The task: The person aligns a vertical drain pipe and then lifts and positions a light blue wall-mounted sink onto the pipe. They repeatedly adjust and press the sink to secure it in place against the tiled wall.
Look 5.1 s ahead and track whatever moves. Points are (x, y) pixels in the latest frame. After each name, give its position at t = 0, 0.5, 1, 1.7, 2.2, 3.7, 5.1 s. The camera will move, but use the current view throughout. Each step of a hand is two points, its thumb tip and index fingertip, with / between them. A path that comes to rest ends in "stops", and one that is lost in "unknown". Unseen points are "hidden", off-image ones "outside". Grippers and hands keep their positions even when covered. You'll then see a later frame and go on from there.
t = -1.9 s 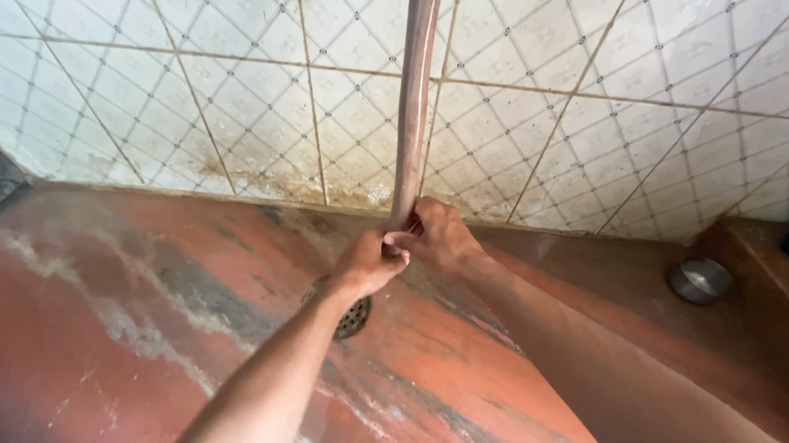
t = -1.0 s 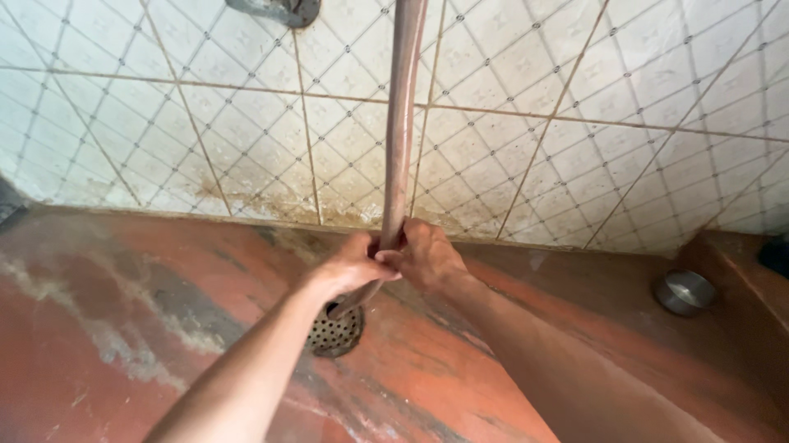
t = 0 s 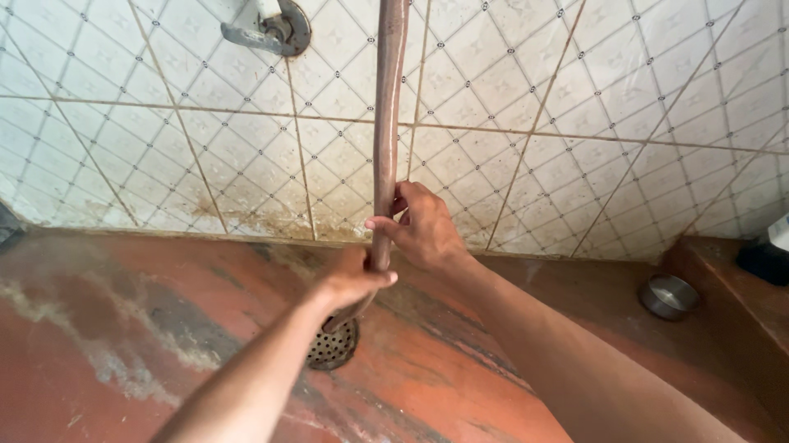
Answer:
brown flexible drain pipe: (385, 154) (386, 150) (384, 155) (386, 149) (389, 154) (389, 146) (391, 130)
left hand: (396, 280)/(381, 279) (395, 259)/(390, 254) (394, 222)/(396, 221) (389, 242)/(384, 235) (386, 262)/(384, 251) (391, 211)/(387, 200) (399, 169)/(394, 158)
right hand: (365, 224)/(394, 207) (366, 230)/(395, 209) (377, 195)/(394, 178) (376, 189)/(392, 174) (377, 173)/(395, 154) (383, 134)/(393, 128) (390, 65)/(396, 69)

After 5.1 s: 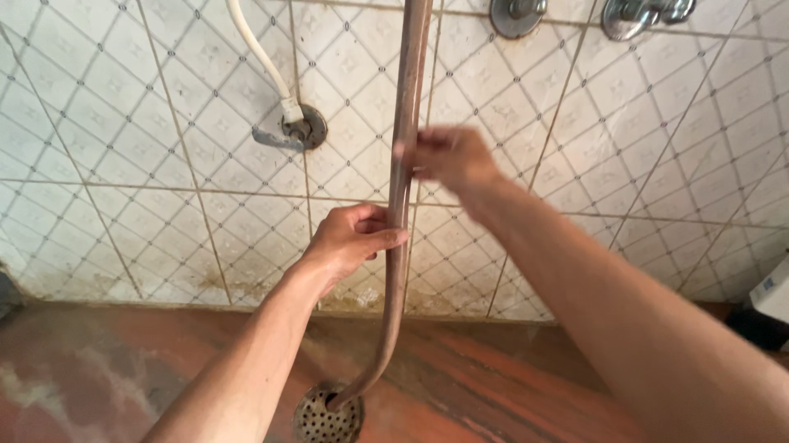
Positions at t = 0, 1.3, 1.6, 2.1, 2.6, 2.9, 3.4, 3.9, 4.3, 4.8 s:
brown flexible drain pipe: (398, 203) (410, 149) (410, 147) (408, 144) (410, 143) (410, 142) (411, 135) (410, 135) stops
left hand: (407, 238)/(400, 226) (405, 182)/(399, 178) (406, 182)/(398, 176) (419, 135)/(410, 124) (418, 136)/(408, 126) (420, 138)/(408, 128) (417, 60)/(410, 48) (396, 23)/outside outside outside/(413, 39)
right hand: (397, 151)/(401, 150) (407, 79)/(415, 89) (402, 125)/(413, 132) (406, 96)/(415, 109) (417, 30)/(421, 48) (409, 72)/(418, 77) (414, 30)/(420, 55) (414, 11)/(415, 29) outside/(420, 1) (416, 40)/(416, 52)

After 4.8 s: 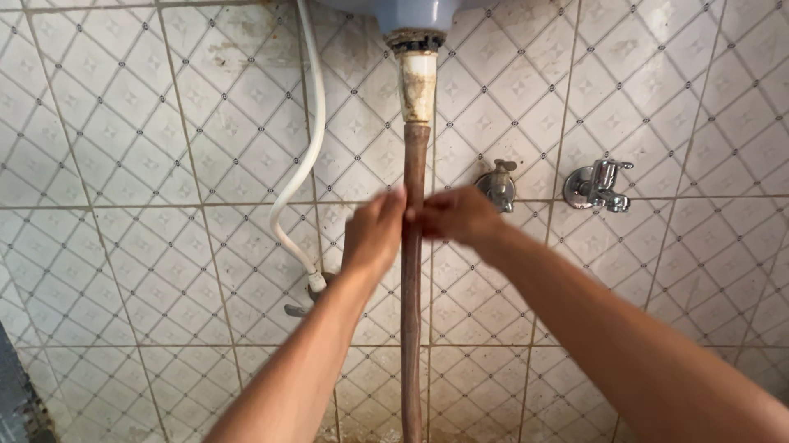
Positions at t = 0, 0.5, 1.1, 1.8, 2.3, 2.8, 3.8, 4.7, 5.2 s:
brown flexible drain pipe: (411, 285) (417, 289) (414, 279) (409, 286) (410, 291) (413, 286) (406, 278) (400, 295) (401, 301)
left hand: (402, 188)/(408, 213) (394, 140)/(402, 160) (417, 173)/(408, 186) (422, 232)/(402, 233) (417, 305)/(404, 288) (415, 209)/(414, 201) (392, 226)/(400, 227) (382, 204)/(398, 219) (391, 184)/(402, 207)
right hand: (411, 214)/(412, 219) (428, 151)/(427, 159) (420, 195)/(418, 195) (434, 218)/(429, 210) (411, 252)/(418, 245) (419, 245)/(405, 212) (420, 213)/(382, 235) (412, 212)/(395, 224) (410, 201)/(399, 208)

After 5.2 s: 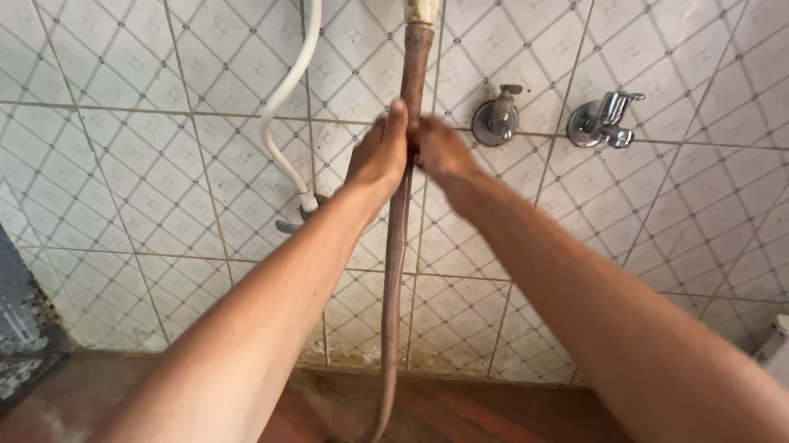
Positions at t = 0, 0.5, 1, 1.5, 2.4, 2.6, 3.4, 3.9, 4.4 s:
brown flexible drain pipe: (397, 234) (393, 228) outside stops
left hand: (395, 107)/(404, 137) (386, 205)/(376, 202) (329, 20)/outside outside outside outside outside outside outside
right hand: (414, 130)/(401, 137) (404, 193)/(418, 185) (464, 13)/outside outside outside outside outside outside outside

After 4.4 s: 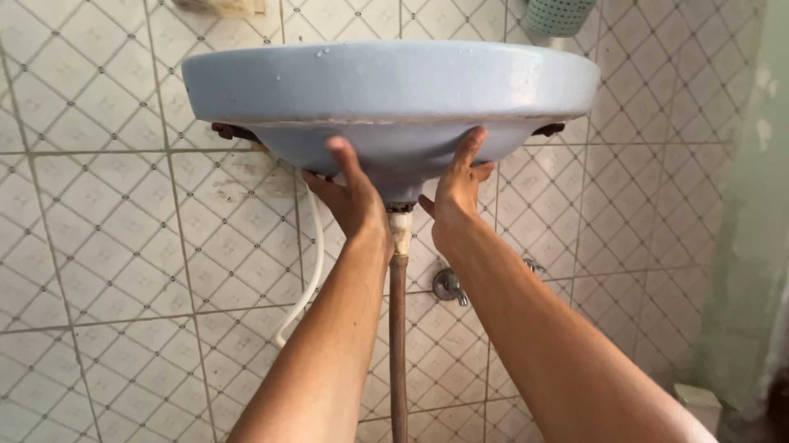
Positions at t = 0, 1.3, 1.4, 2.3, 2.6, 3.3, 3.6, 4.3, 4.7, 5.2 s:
left hand: (337, 142)/(303, 174) (417, 190)/(403, 202) (396, 192)/(380, 202) (401, 176)/(395, 175) (414, 157)/(388, 196) (357, 156)/(285, 109) (433, 164)/(421, 89) (403, 147)/(365, 72) (344, 114)/(258, 66) (356, 135)/(296, 68)
right hand: (483, 129)/(495, 161) (437, 186)/(422, 184) (468, 182)/(459, 184) (472, 153)/(457, 166) (419, 150)/(434, 120) (413, 151)/(458, 39) (411, 135)/(457, 38) (414, 143)/(458, 46) (414, 150)/(460, 44) (414, 149)/(460, 42)

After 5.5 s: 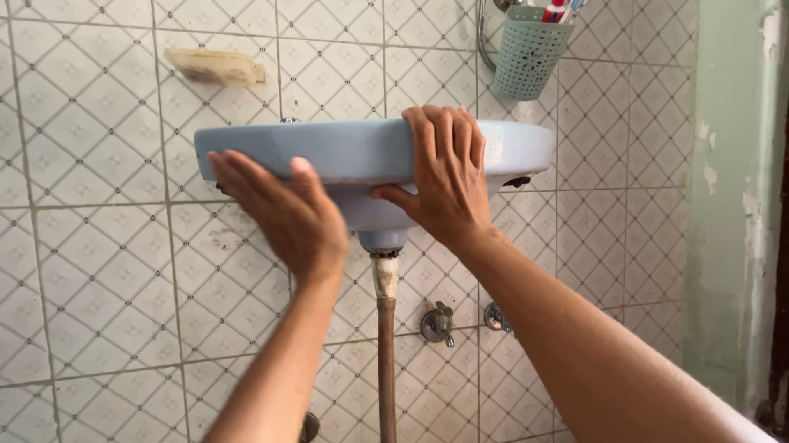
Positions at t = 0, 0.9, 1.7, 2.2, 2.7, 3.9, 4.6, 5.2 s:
left hand: (304, 164)/(228, 145) (330, 161)/(260, 136) (390, 175)/(397, 126) (396, 182)/(397, 127) (395, 190)/(399, 132) (401, 178)/(400, 130) (402, 177)/(405, 131) (404, 176)/(411, 130)
right hand: (376, 196)/(410, 110) (378, 195)/(412, 113) (463, 118)/(517, 115) (497, 107)/(543, 122) (478, 120)/(532, 136) (490, 187)/(485, 193) (488, 188)/(459, 173) (497, 178)/(467, 163)

